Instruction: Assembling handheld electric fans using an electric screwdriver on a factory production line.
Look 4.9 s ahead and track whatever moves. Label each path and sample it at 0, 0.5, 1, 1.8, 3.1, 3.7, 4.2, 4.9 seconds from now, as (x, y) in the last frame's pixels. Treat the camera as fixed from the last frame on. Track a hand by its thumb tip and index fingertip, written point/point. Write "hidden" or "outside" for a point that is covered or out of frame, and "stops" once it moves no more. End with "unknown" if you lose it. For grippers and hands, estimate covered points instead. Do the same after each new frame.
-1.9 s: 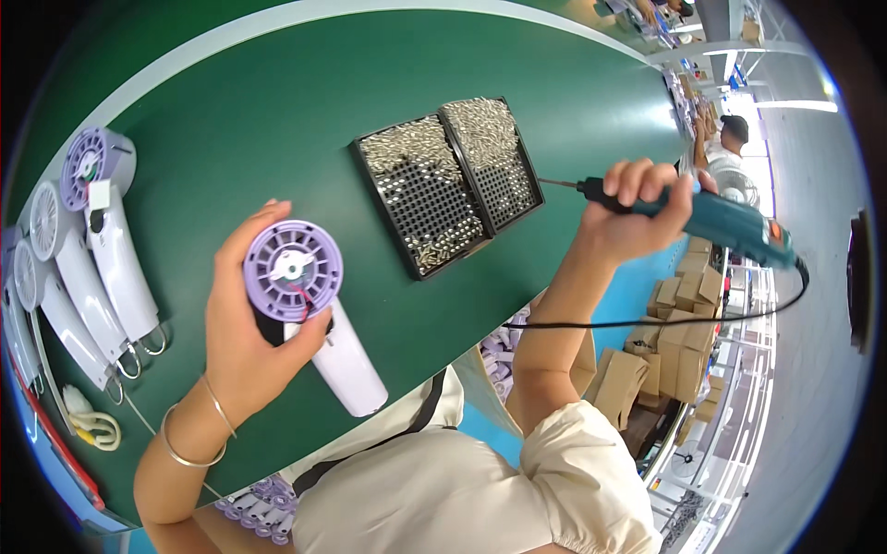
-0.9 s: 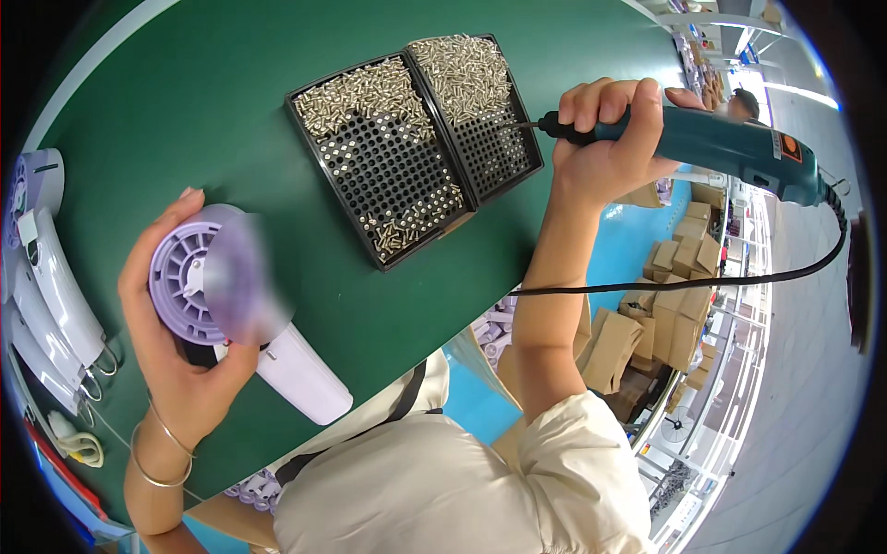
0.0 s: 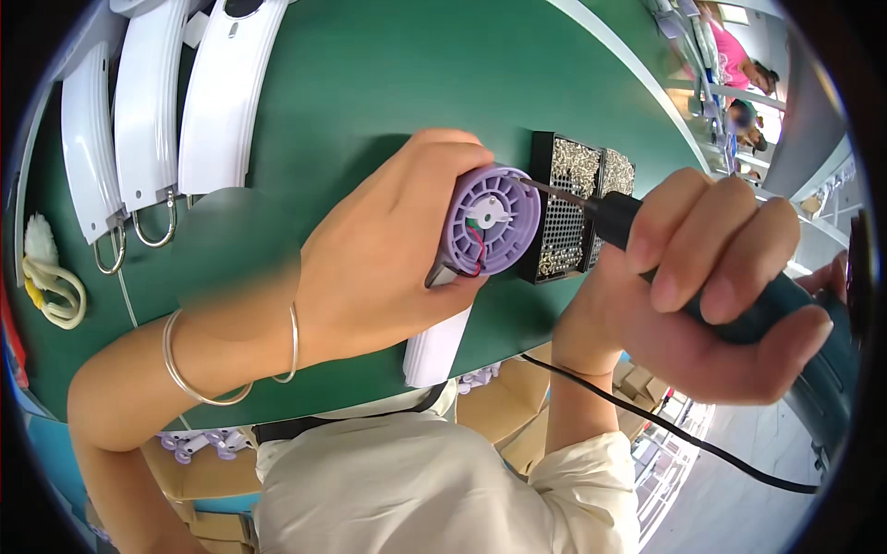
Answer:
teal electric screwdriver: (741, 298) (741, 322) (703, 370) (728, 393) (753, 275) (712, 294) (726, 264) (715, 249)
lilac handheld fan: (460, 281) (453, 281) (453, 281) (448, 281) (465, 297) (456, 215) (458, 200) (453, 200)
left hand: (455, 269)/(493, 155) (459, 267)/(493, 159) (466, 272)/(499, 147) (479, 273)/(537, 166) (459, 283)/(480, 167) (399, 271)/(386, 189) (431, 247)/(411, 183) (437, 263)/(406, 182)
right hand: (819, 377)/(847, 312) (808, 410)/(790, 378) (741, 470)/(805, 403) (763, 488)/(798, 412) (624, 196)/(720, 165) (712, 267)/(724, 256) (714, 222)/(733, 211) (707, 213)/(728, 203)

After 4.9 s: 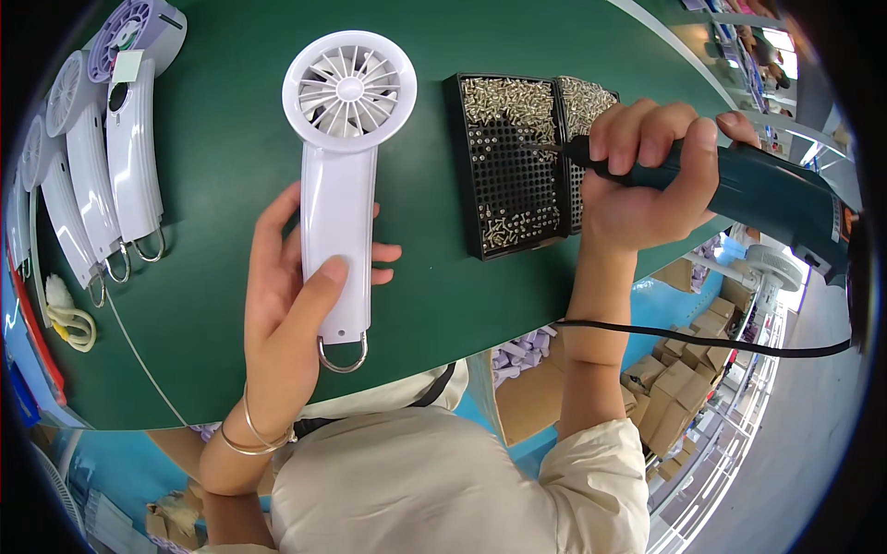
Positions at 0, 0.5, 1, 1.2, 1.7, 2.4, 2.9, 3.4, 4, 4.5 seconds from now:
teal electric screwdriver: (728, 180) (717, 177) (593, 496) (501, 520) (426, 537) (738, 456) (755, 343) (720, 298) (760, 245) (747, 239)
lilac handheld fan: (340, 187) (336, 185) (336, 191) (333, 197) (342, 171) (293, 69) (185, 8) (206, 51) stops
lilac handheld fan: hidden hidden hidden hidden hidden hidden hidden hidden (343, 273) (427, 240)
left hand: (337, 256)/(314, 179) (334, 262)/(321, 183) (343, 251)/(338, 176) (351, 252)/(345, 178) (375, 245)/(343, 166) (333, 142)/(312, 67) (278, 16)/outside unknown
right hand: (700, 125)/(733, 109) (685, 117)/(724, 102) outside/(682, 545) outside outside/(457, 524) (753, 481)/(797, 390) (757, 280)/(767, 277) (717, 243)/(723, 252) (754, 208)/(771, 196) (723, 192)/(751, 193)

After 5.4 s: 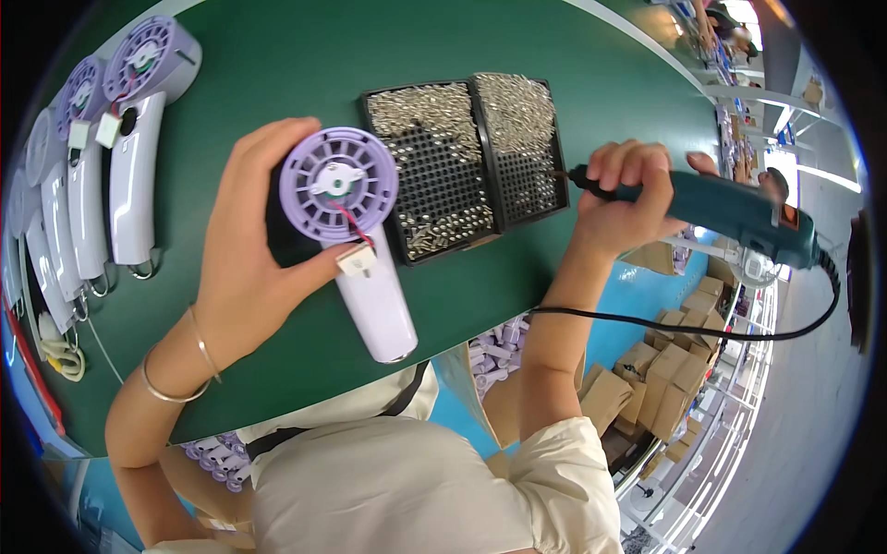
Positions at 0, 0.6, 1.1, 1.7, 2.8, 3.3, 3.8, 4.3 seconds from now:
teal electric screwdriver: (700, 201) (617, 231) (486, 123) (489, 104) (595, 264) (619, 285) (411, 246) (405, 457)
left hand: (341, 245)/(317, 128) (353, 253)/(335, 142) (354, 256)/(338, 142) (350, 253)/(331, 141) (337, 254)/(329, 144) (345, 256)/(333, 146) (355, 255)/(337, 140) (355, 257)/(336, 148)

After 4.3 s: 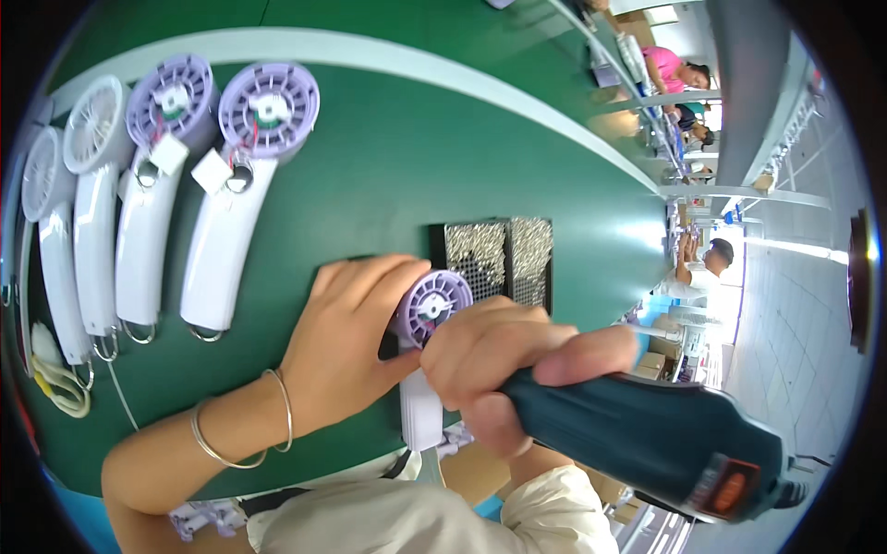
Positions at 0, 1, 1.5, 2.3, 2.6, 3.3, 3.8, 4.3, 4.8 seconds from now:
teal electric screwdriver: (610, 422) (645, 352) (636, 353) (646, 389) (629, 411) (626, 373) (684, 404) (645, 368) (657, 370)
lilac handheld fan: (423, 357) (432, 362) (430, 361) (428, 361) (429, 364) (421, 359) (336, 343) (368, 283) (368, 283)
lilac handheld fan: hidden hidden hidden hidden hidden outside outside outside (495, 40)
left hand: (418, 350)/(427, 267) (415, 357)/(427, 274) (414, 355)/(427, 270) (419, 356)/(427, 272) (419, 357)/(433, 276) (410, 348)/(422, 265) (373, 320)/(376, 242) outside (405, 45)/(463, 1)
right hand: (456, 406)/(562, 364) (613, 326)/(647, 305) (597, 328)/(633, 309) (640, 384)/(678, 352) (630, 427)/(670, 384) (507, 341)/(576, 325) (666, 383)/(681, 362) (621, 331)/(639, 324) (640, 335)/(648, 334)

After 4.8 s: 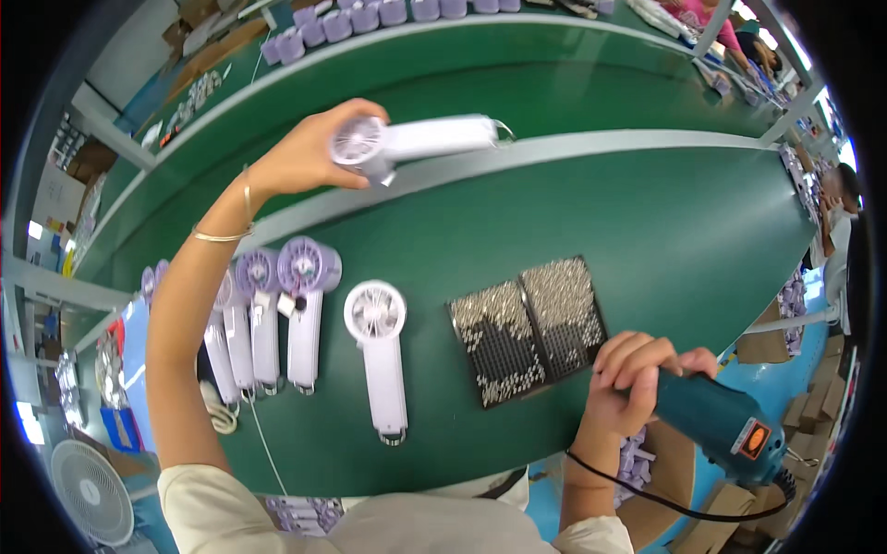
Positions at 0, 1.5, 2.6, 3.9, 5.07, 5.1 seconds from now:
teal electric screwdriver: (696, 409) (571, 342) (420, 492) (608, 501) (670, 396) (675, 393)
lilac handheld fan: (381, 353) (387, 343) (388, 345) (385, 323) (339, 297) (339, 297)
lilac handheld fan: (405, 143) (436, 204) stops
left hand: (367, 180)/(384, 120) (384, 412)/(391, 408) (391, 405)/(393, 393) (418, 375)/(394, 343) (381, 259)/(397, 204) (387, 253)/(398, 193)
right hand: (651, 366)/(687, 358) (551, 312)/(576, 277) (396, 537)/(403, 498) (591, 486)/(641, 449) (642, 375)/(681, 324) (648, 370)/(686, 321)

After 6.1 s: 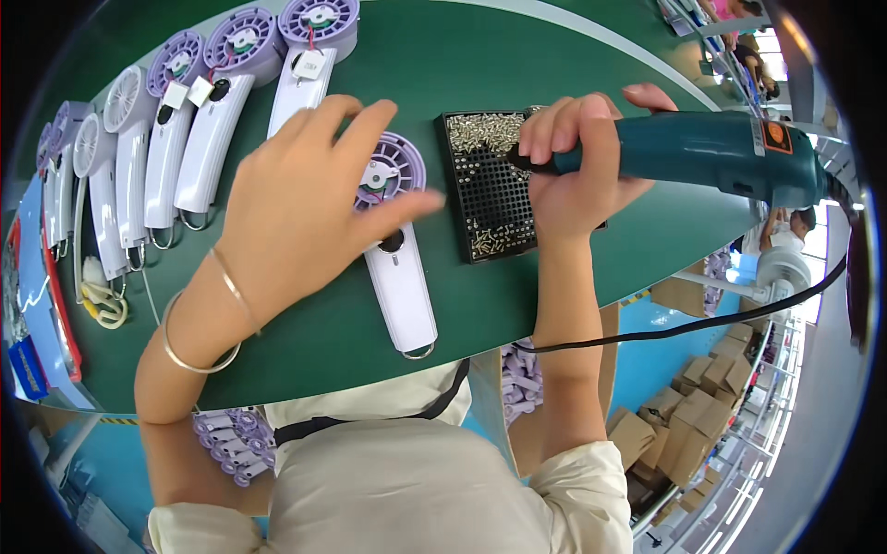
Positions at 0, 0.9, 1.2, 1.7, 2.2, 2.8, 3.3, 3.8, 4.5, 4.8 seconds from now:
teal electric screwdriver: (679, 148) (672, 164) (633, 144) (531, 119) (574, 224) (486, 245) (499, 207) (697, 179) (619, 127) (673, 177)
lilac handheld fan: (391, 235) (406, 247) (400, 247) (406, 248) (406, 250) (405, 252) (409, 251) (410, 244) (401, 247) (403, 246)
left hand: (409, 203)/(384, 117) (403, 252)/(402, 189) (405, 246)/(373, 221) (409, 247)/(375, 219) (408, 243)/(374, 218) (408, 246)/(374, 221) (408, 242)/(376, 221) (412, 243)/(377, 224) (399, 241)/(378, 188) (409, 240)/(382, 111)
right hand: (585, 99)/(628, 82) (654, 130)/(659, 84) (748, 129)/(669, 18) (716, 116)/outside (690, 273)/(606, 72) (548, 281)/(488, 120) (518, 189)/(489, 134) (697, 165)/(723, 105) (574, 105)/(592, 73) (680, 161)/(651, 108)

